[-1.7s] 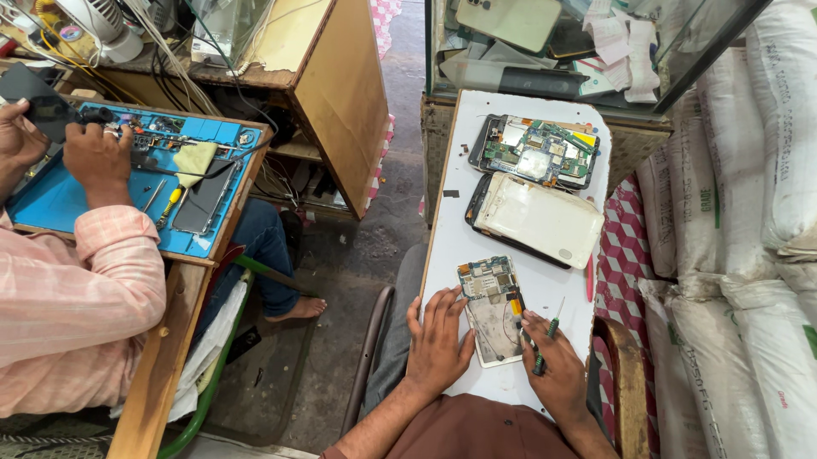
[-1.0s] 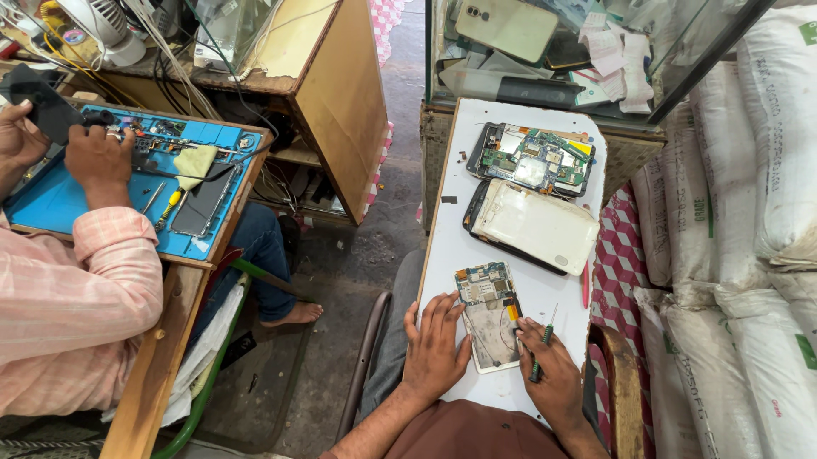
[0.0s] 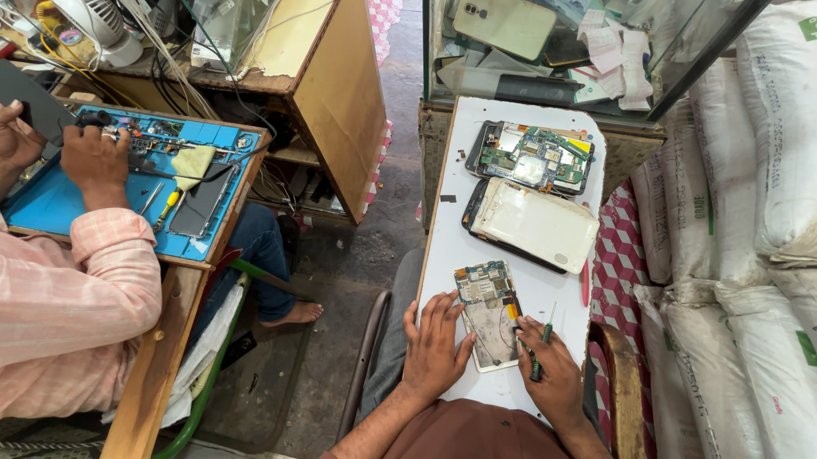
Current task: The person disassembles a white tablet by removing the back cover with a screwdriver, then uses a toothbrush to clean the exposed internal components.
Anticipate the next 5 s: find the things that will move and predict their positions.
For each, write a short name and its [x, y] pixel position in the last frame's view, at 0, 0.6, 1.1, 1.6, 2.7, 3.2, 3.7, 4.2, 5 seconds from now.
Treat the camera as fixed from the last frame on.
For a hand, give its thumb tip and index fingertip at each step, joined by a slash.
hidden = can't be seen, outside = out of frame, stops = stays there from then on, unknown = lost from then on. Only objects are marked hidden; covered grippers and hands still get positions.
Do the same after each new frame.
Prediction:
opened white tablet with exposed circuit board: [489, 316] [489, 316] [489, 316] [489, 316] [489, 316] [489, 316] [489, 316] [489, 316] [491, 299]
left hand: [471, 336]/[459, 306] [470, 338]/[460, 306] [469, 338]/[460, 308] [468, 337]/[460, 307] [467, 336]/[460, 307] [468, 336]/[461, 307] [469, 336]/[461, 307] [469, 334]/[461, 305] [482, 340]/[464, 289]

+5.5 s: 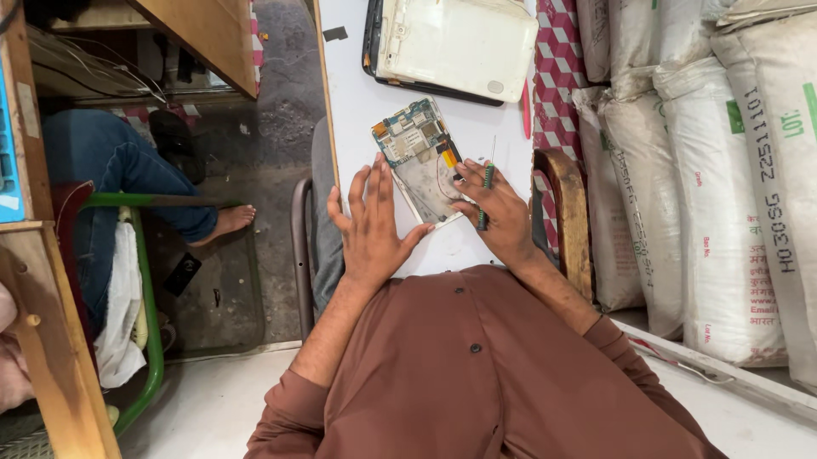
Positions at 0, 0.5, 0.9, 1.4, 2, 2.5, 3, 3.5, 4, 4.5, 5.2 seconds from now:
opened white tablet with exposed circuit board: [424, 163] [424, 155] [426, 157] [429, 156] [428, 155] [431, 155] [449, 153] stops
green and black screwdriver: [488, 185] [490, 181] [492, 179] [483, 184] [484, 182] [486, 181] [550, 184] [532, 183] stops
left hand: [431, 227]/[383, 167] [428, 222]/[395, 172] [420, 214]/[397, 178] [381, 160]/[358, 123] [385, 163]/[367, 121] [381, 164]/[364, 130] [380, 153]/[368, 132] [386, 152]/[373, 123] stops
right hand: [452, 206]/[456, 180] [456, 199]/[459, 177] [453, 207]/[461, 175] [434, 239]/[461, 176] [434, 229]/[460, 174] [443, 226]/[458, 171] [496, 207]/[518, 173] [484, 214]/[504, 182] [500, 189]/[511, 182] [501, 190]/[508, 192] [496, 188]/[505, 184]

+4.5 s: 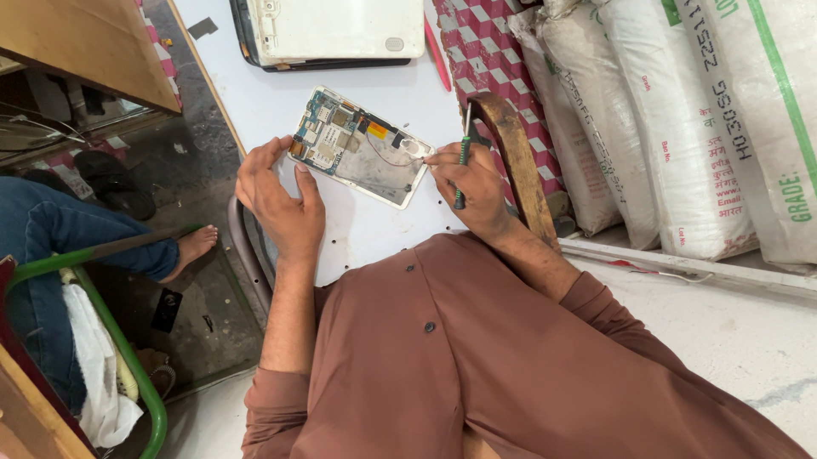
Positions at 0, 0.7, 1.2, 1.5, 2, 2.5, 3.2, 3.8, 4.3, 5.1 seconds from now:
opened white tablet with exposed circuit board: [361, 147] [363, 146] [361, 147] [362, 148] [360, 150] [359, 152] [360, 154] [365, 163] [371, 175] [375, 178]
green and black screwdriver: [463, 156] [463, 151] [464, 151] [457, 166] [456, 167] [456, 158] [455, 157] [455, 140] [437, 149] [331, 13]
left hand: [301, 164]/[278, 141] [303, 163]/[279, 141] [302, 163]/[280, 143] [303, 165]/[279, 143] [301, 167]/[278, 145] [300, 169]/[280, 148] [304, 168]/[283, 148] [303, 189]/[282, 170] [301, 191]/[288, 174] [305, 195]/[291, 177]
right hand: [432, 172]/[438, 173] [427, 171]/[432, 166] [430, 171]/[434, 168] [437, 183]/[430, 180] [445, 188]/[432, 181] [415, 198]/[427, 162] [410, 215]/[424, 163] [426, 184]/[424, 144] [422, 157]/[418, 139] [346, 29]/[336, 11]

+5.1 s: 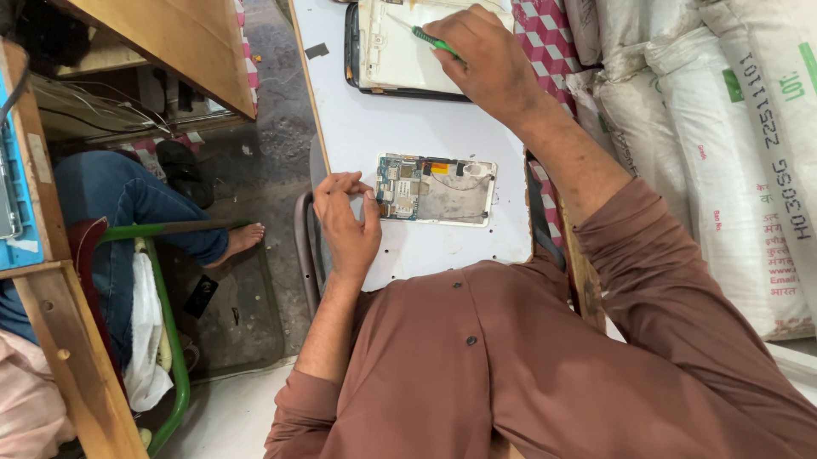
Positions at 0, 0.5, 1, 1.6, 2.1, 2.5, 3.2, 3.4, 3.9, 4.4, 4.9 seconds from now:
green and black screwdriver: [430, 38] [414, 28] [432, 46] stops
pink toothbrush: hidden hidden hidden [515, 87] [550, 95] [539, 123] [434, 191] [438, 184] [444, 194] [430, 163] [459, 188]
left hand: [368, 195]/[360, 176] [367, 195]/[359, 176] [368, 194]/[358, 175] [424, 232]/[373, 153] [413, 229]/[374, 154] [413, 226]/[375, 151] [413, 222]/[375, 155] [412, 221]/[380, 161] [413, 219]/[390, 174] [411, 211]/[390, 180] [411, 211]/[391, 178]
right hand: [437, 53]/[432, 37] [431, 51]/[429, 33] [464, 54]/[470, 28] [506, 110]/[524, 80] [552, 142]/[546, 124] [542, 171]/[536, 149] [472, 205]/[443, 184] [472, 202]/[439, 184] [478, 210]/[448, 191] [461, 186]/[436, 163] [490, 206]/[464, 186]

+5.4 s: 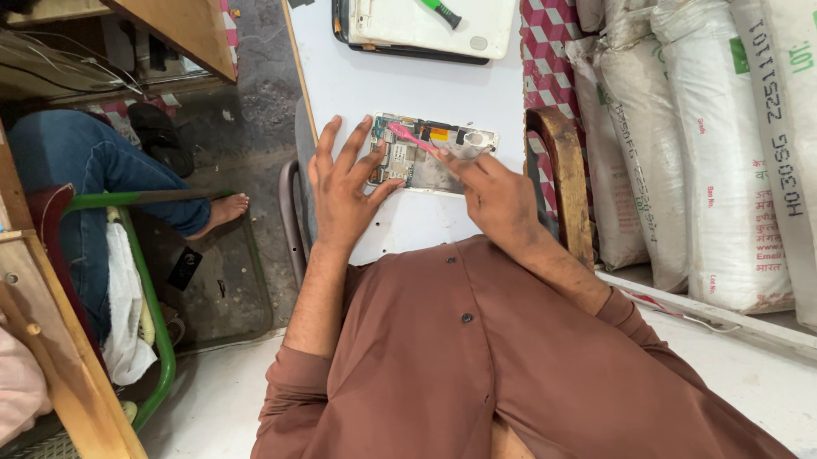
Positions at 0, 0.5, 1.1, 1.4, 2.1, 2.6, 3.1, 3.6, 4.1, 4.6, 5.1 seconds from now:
opened white tablet with exposed circuit board: [433, 156] [431, 153] [433, 154] [433, 154] [432, 154] [432, 155] [433, 157] [430, 163] [423, 182] [425, 186] [431, 184]
pink toothbrush: [435, 150] [438, 145] [457, 136] [450, 144] [453, 140] [452, 149] [456, 137] [461, 142] [452, 162] [427, 158] [424, 163]
left hand: [403, 185]/[384, 150] [402, 184]/[383, 150] [403, 184]/[383, 149] [403, 185]/[384, 149] [402, 184]/[382, 147] [403, 185]/[381, 145] [402, 186]/[382, 144] [405, 192]/[385, 150] [394, 204]/[374, 165] [396, 184]/[385, 157] [396, 168]/[398, 150]
right hand: [466, 175]/[440, 150] [470, 174]/[448, 145] [484, 168]/[463, 138] [480, 173]/[458, 144] [481, 167]/[462, 140] [481, 172]/[460, 148] [485, 165]/[465, 136] [478, 165]/[475, 141] [460, 183]/[458, 168] [439, 161]/[435, 144] [441, 165]/[429, 147]

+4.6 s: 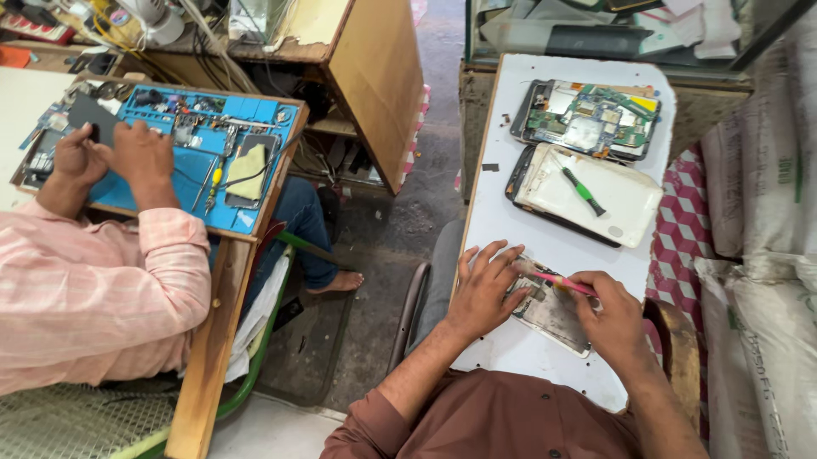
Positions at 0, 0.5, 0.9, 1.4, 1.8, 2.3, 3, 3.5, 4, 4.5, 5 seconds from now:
opened white tablet with exposed circuit board: [549, 303] [554, 304] [552, 292] [562, 291] stops
pink toothbrush: [562, 282] [558, 284] [560, 286] [567, 283] [552, 275] [549, 263] [560, 270] [557, 268] [555, 255] stops
left hand: [526, 292]/[525, 268] [530, 280]/[537, 268] [522, 279]/[540, 262] [530, 270]/[542, 259] [538, 263]/[544, 251] [536, 265]/[546, 249] [540, 263]/[545, 248] [540, 262]/[544, 250] [543, 245]/[544, 239] [539, 247]/[541, 243] [539, 252]/[544, 243]
right hand: [572, 288]/[572, 274] [572, 292]/[567, 274] [578, 295]/[568, 273] [589, 290]/[570, 270] [579, 282]/[556, 265] [560, 272]/[554, 256] [566, 272]/[558, 258] [572, 267]/[557, 255] [566, 258]/[560, 255] [562, 258]/[560, 253] [554, 258]/[560, 257]

